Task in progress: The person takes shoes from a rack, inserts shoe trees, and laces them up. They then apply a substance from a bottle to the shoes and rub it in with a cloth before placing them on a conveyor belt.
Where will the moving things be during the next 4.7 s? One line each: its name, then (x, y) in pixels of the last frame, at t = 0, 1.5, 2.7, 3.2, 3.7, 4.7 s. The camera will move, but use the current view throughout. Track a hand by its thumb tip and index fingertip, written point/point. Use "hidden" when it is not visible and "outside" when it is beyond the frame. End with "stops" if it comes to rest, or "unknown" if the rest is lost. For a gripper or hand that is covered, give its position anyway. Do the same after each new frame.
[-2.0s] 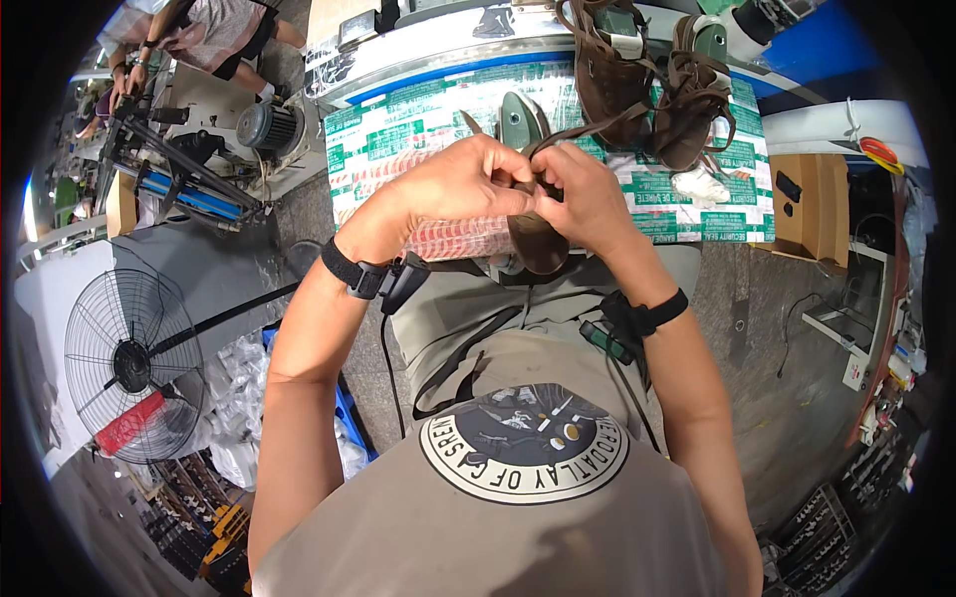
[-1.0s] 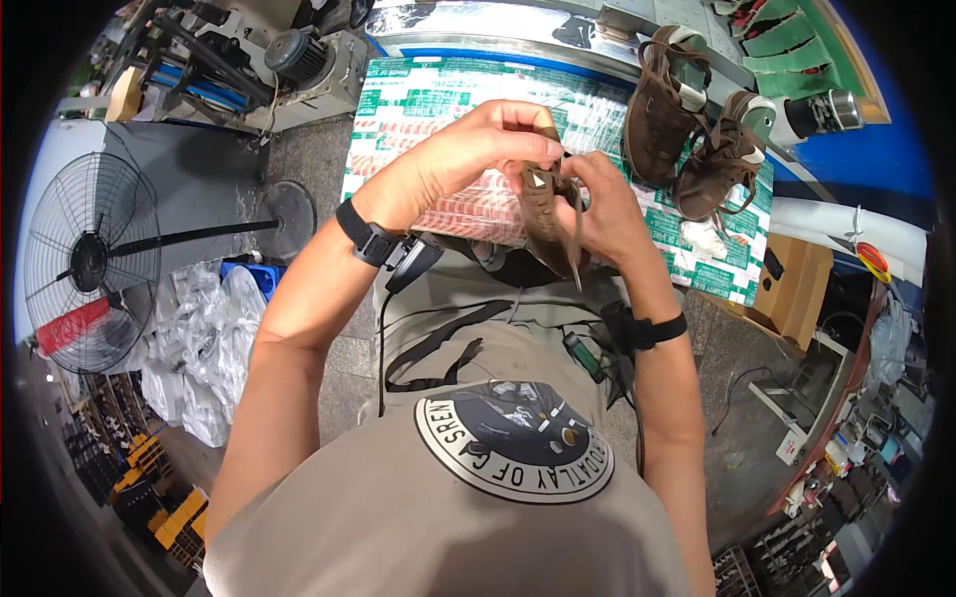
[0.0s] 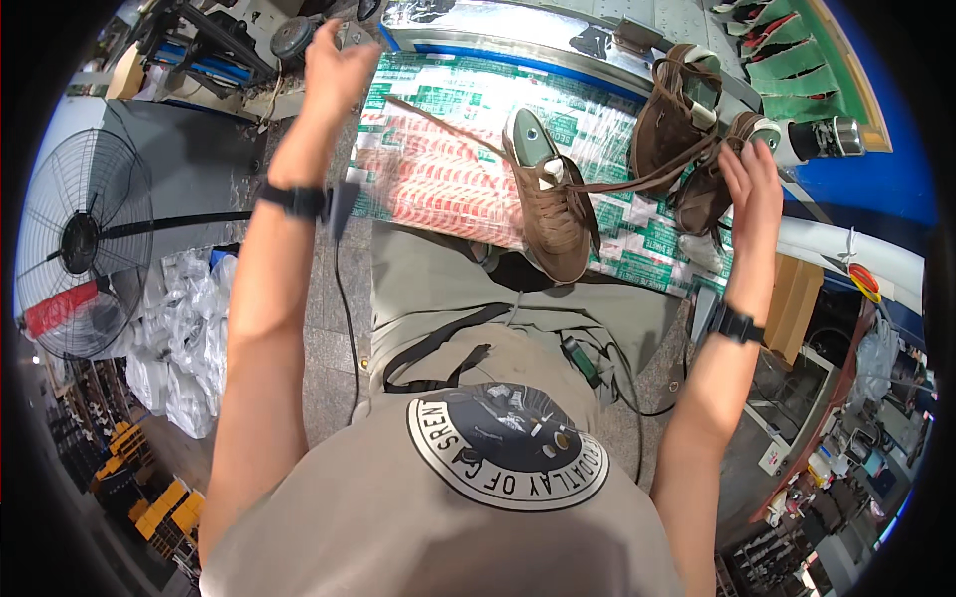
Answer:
small white applicator bottle: (704, 254) (704, 254) (695, 244) (693, 272) (604, 283) (548, 268)
left hand: (377, 43)/(342, 25) (551, 198)/(550, 188) (550, 205)/(507, 132) (539, 144)/(520, 121) (562, 129)/(544, 94) (554, 143)/(527, 84)
right hand: (750, 145)/(744, 133) (575, 195)/(576, 185) (700, 260)/(714, 235) (692, 293)/(704, 256) (609, 279)/(589, 258) (516, 285)/(537, 226)

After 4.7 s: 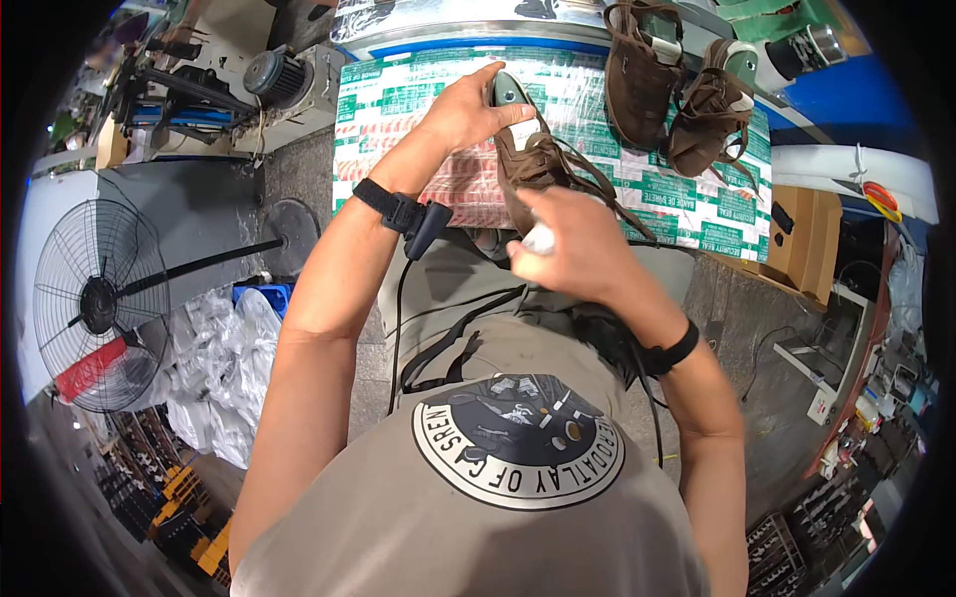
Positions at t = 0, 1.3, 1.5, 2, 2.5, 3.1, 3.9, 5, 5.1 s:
brown suede sneaker: (527, 164) (535, 206) (534, 219) (531, 225) (515, 148) (516, 144) (502, 134) (507, 146) (507, 145)
small white applicator bottle: (538, 239) (623, 250) (573, 264) (536, 314) (459, 187) (711, 27) (564, 158) (583, 183) (568, 168)
left hand: (531, 116)/(494, 65) (552, 131)/(554, 122) (549, 137)/(550, 152) (548, 132)/(537, 138) (531, 104)/(526, 88) (529, 144)/(538, 91) (367, 64)/(347, 40) (509, 71)/(500, 54) (509, 71)/(500, 52)
right hand: (512, 262)/(524, 200) (640, 247)/(566, 232) (581, 259)/(525, 247) (544, 351)/(493, 290) (428, 241)/(408, 175) (647, 49)/(678, 17) (528, 178)/(545, 134) (561, 224)/(575, 171) (541, 190)/(555, 142)

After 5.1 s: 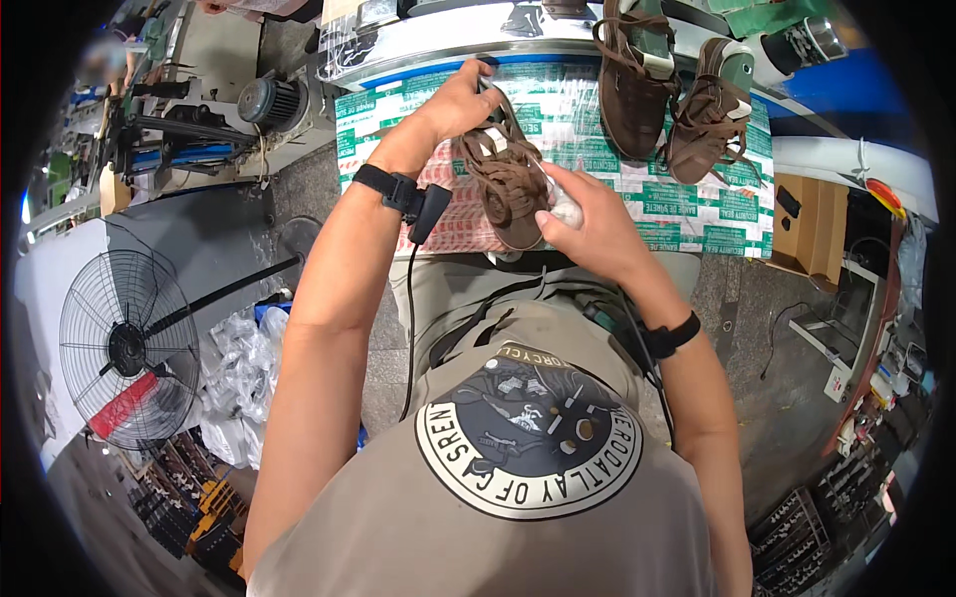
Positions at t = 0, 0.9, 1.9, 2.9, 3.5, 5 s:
brown suede sneaker: (505, 169) (505, 172) (510, 172) (511, 167) (512, 170) outside
small white applicator bottle: (563, 206) (555, 207) (568, 258) (525, 235) (528, 234) (590, 216)
left hand: (499, 91)/(488, 70) (499, 91)/(490, 67) (505, 93)/(490, 71) (512, 91)/(490, 67) (512, 93)/(488, 66) outside
right hand: (541, 221)/(551, 166) (528, 216)/(545, 165) (550, 270)/(563, 200) (511, 244)/(511, 175) (512, 251)/(514, 185) (572, 221)/(602, 166)

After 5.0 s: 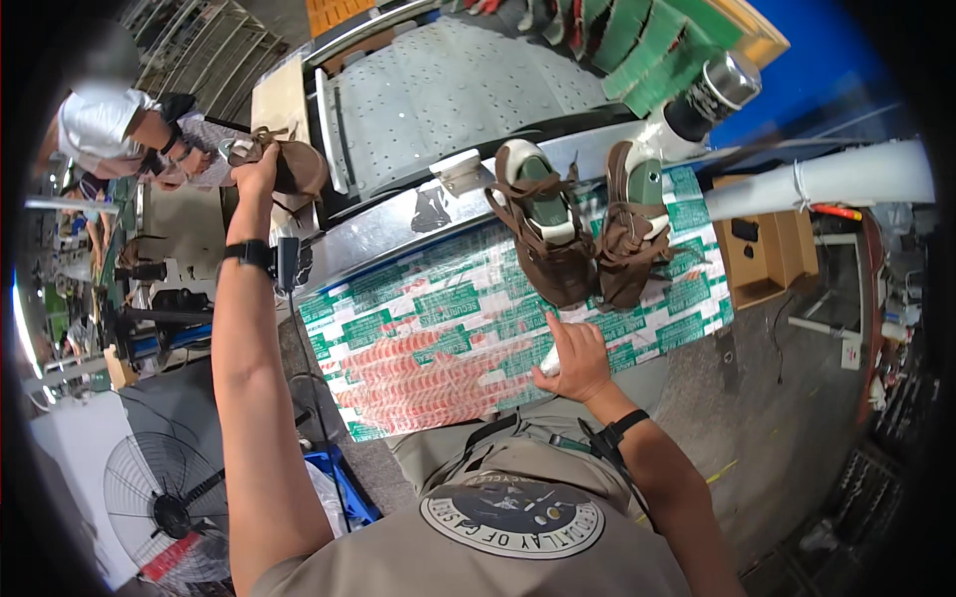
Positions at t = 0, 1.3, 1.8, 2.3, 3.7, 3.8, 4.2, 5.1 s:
brown suede sneaker: (544, 224) (479, 364) (478, 372) (471, 378) (479, 373) (481, 380) stops
small white applicator bottle: (551, 361) (536, 363) (636, 277) (508, 409) (482, 494) (497, 507) (538, 420) (545, 408)
left hand: (275, 145)/(243, 167) (498, 374)/(464, 346) (434, 290)/(439, 291) (458, 303)/(446, 261) (504, 313)/(515, 300) (508, 287)/(518, 277) (394, 240)/(352, 212) (487, 328)/(480, 281)
right hand: (538, 367)/(551, 315) (514, 376)/(525, 336) (662, 242)/(616, 235) (492, 419)/(489, 363) (479, 497)/(463, 452) (491, 510)/(474, 464) (514, 443)/(524, 384) (528, 427)/(533, 371)

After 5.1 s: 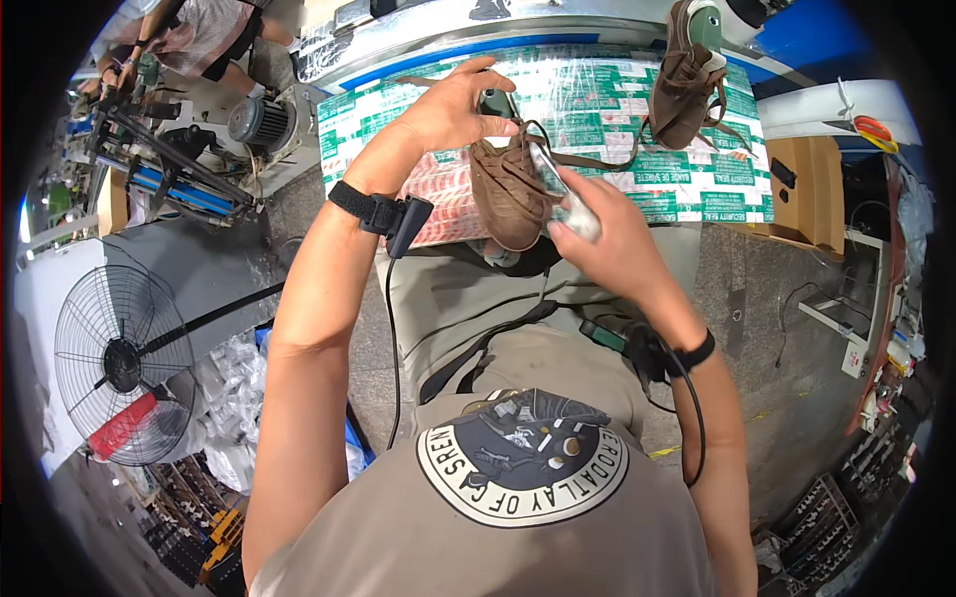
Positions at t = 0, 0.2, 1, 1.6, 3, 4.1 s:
small white applicator bottle: (575, 216) (562, 215) (556, 214) (525, 237) (507, 281) (519, 238)
right hand: (553, 233)/(565, 173) (539, 227)/(554, 171) (531, 229)/(546, 168) (506, 251)/(509, 175) (488, 301)/(477, 232) (503, 247)/(512, 178)

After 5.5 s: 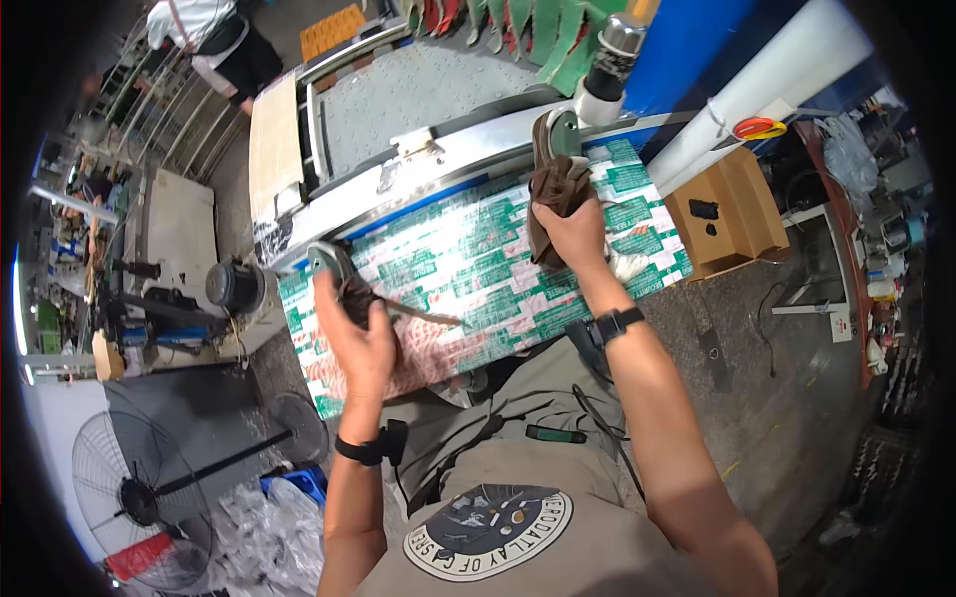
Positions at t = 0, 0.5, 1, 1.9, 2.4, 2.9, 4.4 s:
brown suede sneaker: (557, 190) (483, 277) (489, 285) stops
small white applicator bottle: (629, 267) (629, 267) (629, 267) (586, 287) (510, 314) (518, 293) (539, 304)
left hand: (373, 303)/(322, 272) (476, 331)/(478, 314) (493, 289)/(494, 249) (452, 266)/(431, 240) (473, 249)/(453, 220) (480, 245)/(456, 221) (483, 243)/(441, 221)
right hand: (536, 203)/(559, 183) (510, 272)/(531, 220) (495, 292)/(497, 295) (574, 301)/(567, 283) (499, 331)/(487, 271) (514, 304)/(490, 284) (526, 315)/(523, 265)

